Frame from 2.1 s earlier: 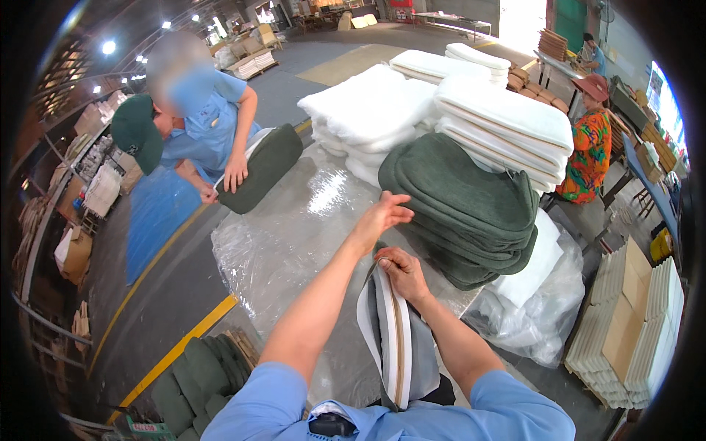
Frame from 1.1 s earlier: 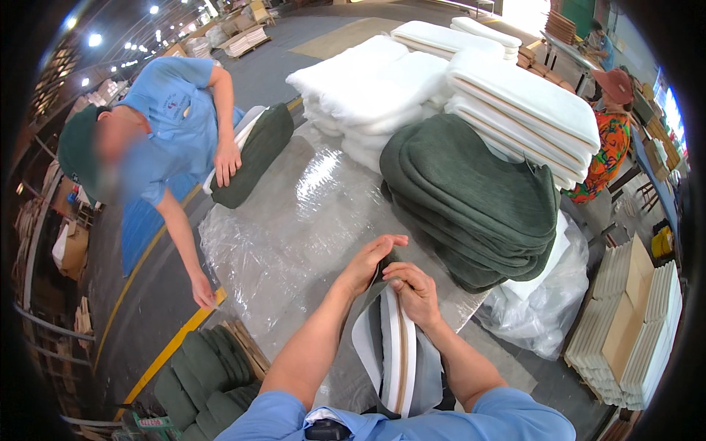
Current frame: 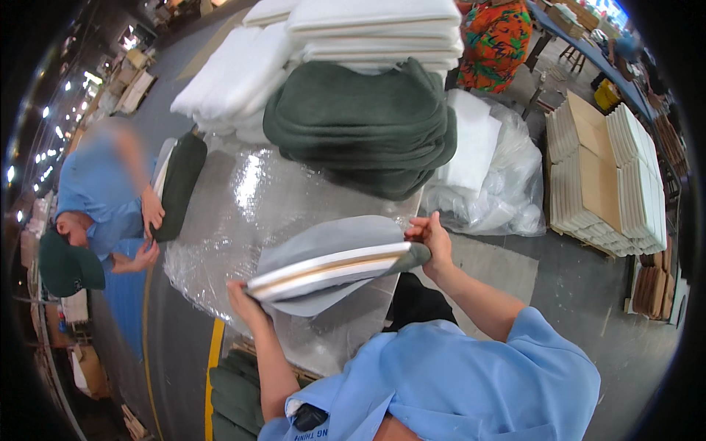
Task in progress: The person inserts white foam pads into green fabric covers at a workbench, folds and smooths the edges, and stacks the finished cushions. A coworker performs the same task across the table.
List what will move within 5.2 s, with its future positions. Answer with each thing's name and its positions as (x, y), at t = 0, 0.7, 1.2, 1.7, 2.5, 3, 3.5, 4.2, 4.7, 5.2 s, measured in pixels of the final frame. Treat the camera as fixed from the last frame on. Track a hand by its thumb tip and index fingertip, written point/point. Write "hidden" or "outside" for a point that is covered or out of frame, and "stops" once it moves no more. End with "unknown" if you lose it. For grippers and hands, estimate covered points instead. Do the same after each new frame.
green fabric-covered cushion: (334, 266) (336, 274) (363, 272) (369, 275) (359, 272) (349, 278) (338, 276) (338, 280) (343, 279) (281, 287)
left hand: (228, 284)/(242, 284) (349, 357)/(333, 339) (344, 225)/(333, 200) (360, 188)/(361, 181) (338, 200)/(336, 198) (285, 263)/(283, 259) (293, 344)/(286, 330) (318, 346)/(297, 322) (338, 326)/(315, 304) (295, 276)/(307, 274)
right hand: (433, 213)/(408, 223) (343, 153)/(332, 167) (349, 205)/(363, 174) (367, 190)/(373, 201) (349, 176)/(347, 185) (349, 188)/(350, 191) (387, 202)/(374, 197) (388, 193)/(381, 194) (354, 288)/(357, 264) (301, 333)/(303, 277)

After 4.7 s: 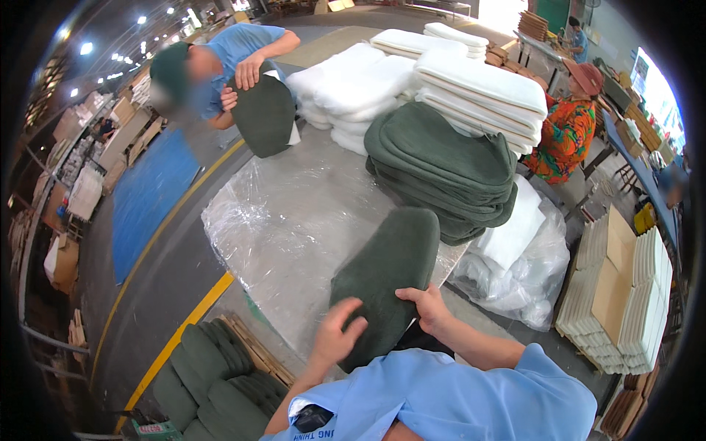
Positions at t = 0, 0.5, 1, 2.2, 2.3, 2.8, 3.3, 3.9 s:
green fabric-covered cushion: (388, 282) (325, 270) (376, 304) (413, 319) stops
left hand: (365, 322)/(353, 295) (345, 265)/(350, 271) (384, 303)/(378, 301) (405, 278)/(394, 282) (405, 278)/(396, 281) (405, 278)/(396, 282) (418, 280)/(408, 278) (416, 283)/(408, 281)
right hand: (397, 292)/(402, 277) (345, 305)/(363, 261) (404, 309)/(398, 303) unknown

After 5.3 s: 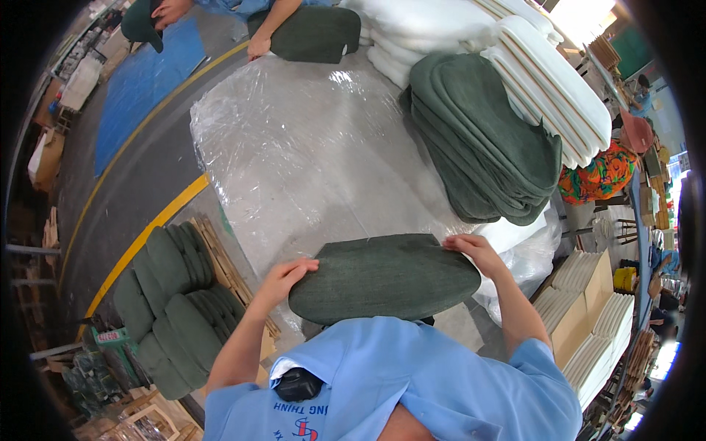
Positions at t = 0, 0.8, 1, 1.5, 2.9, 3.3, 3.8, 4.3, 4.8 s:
green fabric-covered cushion: (384, 278) (382, 264) (382, 260) (388, 253) (380, 283) (371, 267) (368, 271) (359, 257) (350, 247)
left hand: (307, 266)/(319, 268) (269, 230)/(304, 237) (261, 215)/(298, 221) (328, 194)/(331, 190) (372, 248)/(363, 239) (353, 236)/(344, 231) (348, 234)/(340, 230) (290, 267)/(275, 246) (269, 255)/(278, 252)
right hand: (455, 241)/(444, 241) (487, 233)/(457, 236) (486, 241)/(457, 245) (398, 275)/(411, 237) (395, 258)/(407, 228) (394, 231)/(397, 226) (401, 236)/(407, 232) (430, 261)/(440, 241) (430, 223)/(428, 218)

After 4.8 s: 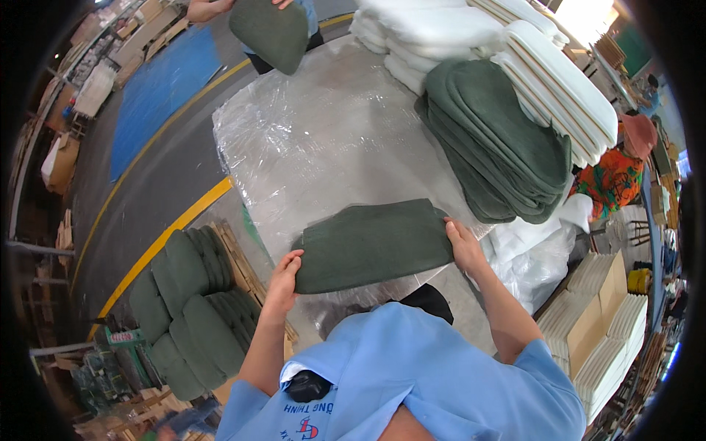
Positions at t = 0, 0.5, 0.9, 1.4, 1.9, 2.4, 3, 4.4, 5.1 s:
green fabric-covered cushion: (374, 246) (364, 244) (360, 244) (361, 246) (384, 276) (389, 265) (380, 278) (373, 286) (364, 282)
left hand: (295, 254)/(303, 251) (280, 255)/(290, 252) (366, 282)/(366, 249) (365, 287)/(360, 248) (376, 266)/(375, 251) (371, 238)/(361, 242) (363, 235)/(355, 244) (318, 297)/(319, 292) (296, 310)/(302, 302)
right hand: (450, 223)/(448, 219) (450, 198)/(446, 218) (397, 274)/(388, 241) (431, 251)/(412, 225) (415, 237)/(428, 230) (411, 209)/(412, 212) (406, 210)/(406, 217) (421, 252)/(414, 242) (451, 249)/(447, 245)

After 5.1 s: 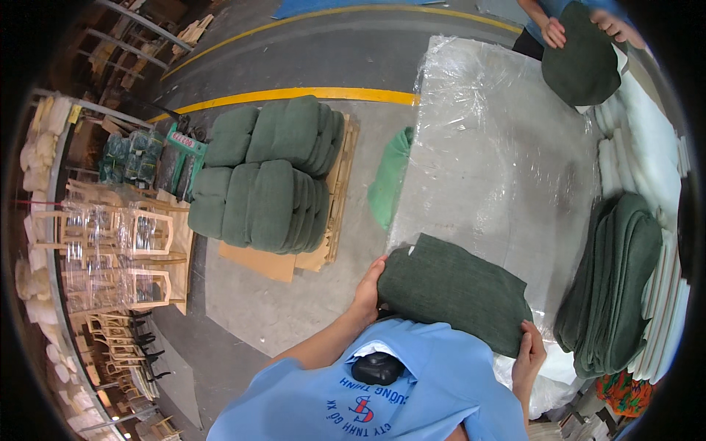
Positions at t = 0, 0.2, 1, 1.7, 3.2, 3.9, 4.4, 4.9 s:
green fabric-covered cushion: (455, 293) (456, 290) (465, 301) (474, 295) (474, 302) (334, 329) (245, 311) (192, 259)
left hand: (380, 262)/(388, 257) (383, 254)/(391, 248) (381, 281)/(390, 275) (368, 269)/(399, 266) (419, 299)/(417, 286) (281, 337)/(296, 329) (226, 343)/(238, 336) (182, 285)/(190, 280)
right hand: (530, 333)/(527, 326) (538, 321)/(530, 317) (543, 309)/(537, 306) (572, 291)/(548, 288) (550, 293)/(536, 292) (396, 319)/(395, 300) (261, 277)/(266, 256) (242, 224)/(252, 220)

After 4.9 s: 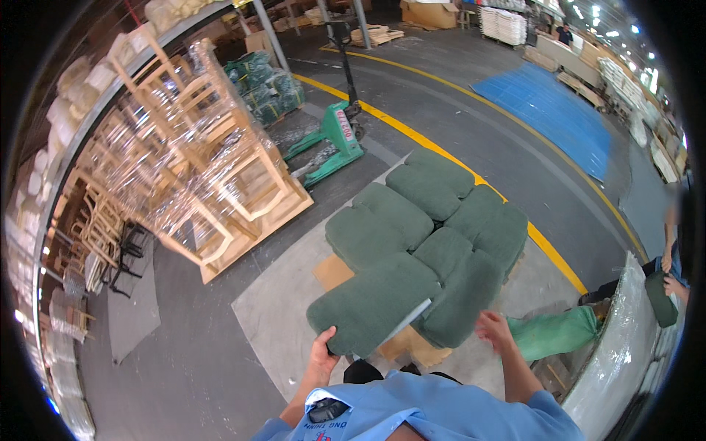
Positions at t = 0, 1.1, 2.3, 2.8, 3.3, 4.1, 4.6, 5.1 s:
green fabric-covered cushion: (373, 303) (363, 204) hidden hidden hidden hidden hidden hidden
left hand: (335, 326)/(338, 319) (344, 218)/(341, 224) (432, 393)/(428, 391) (502, 424)/(499, 419) (589, 407)/(585, 406) (595, 420)/(592, 420) (597, 416)/(593, 410) (613, 378)/(604, 381)
right hand: (479, 315)/(477, 313) (382, 401)/(383, 402) outside outside unknown

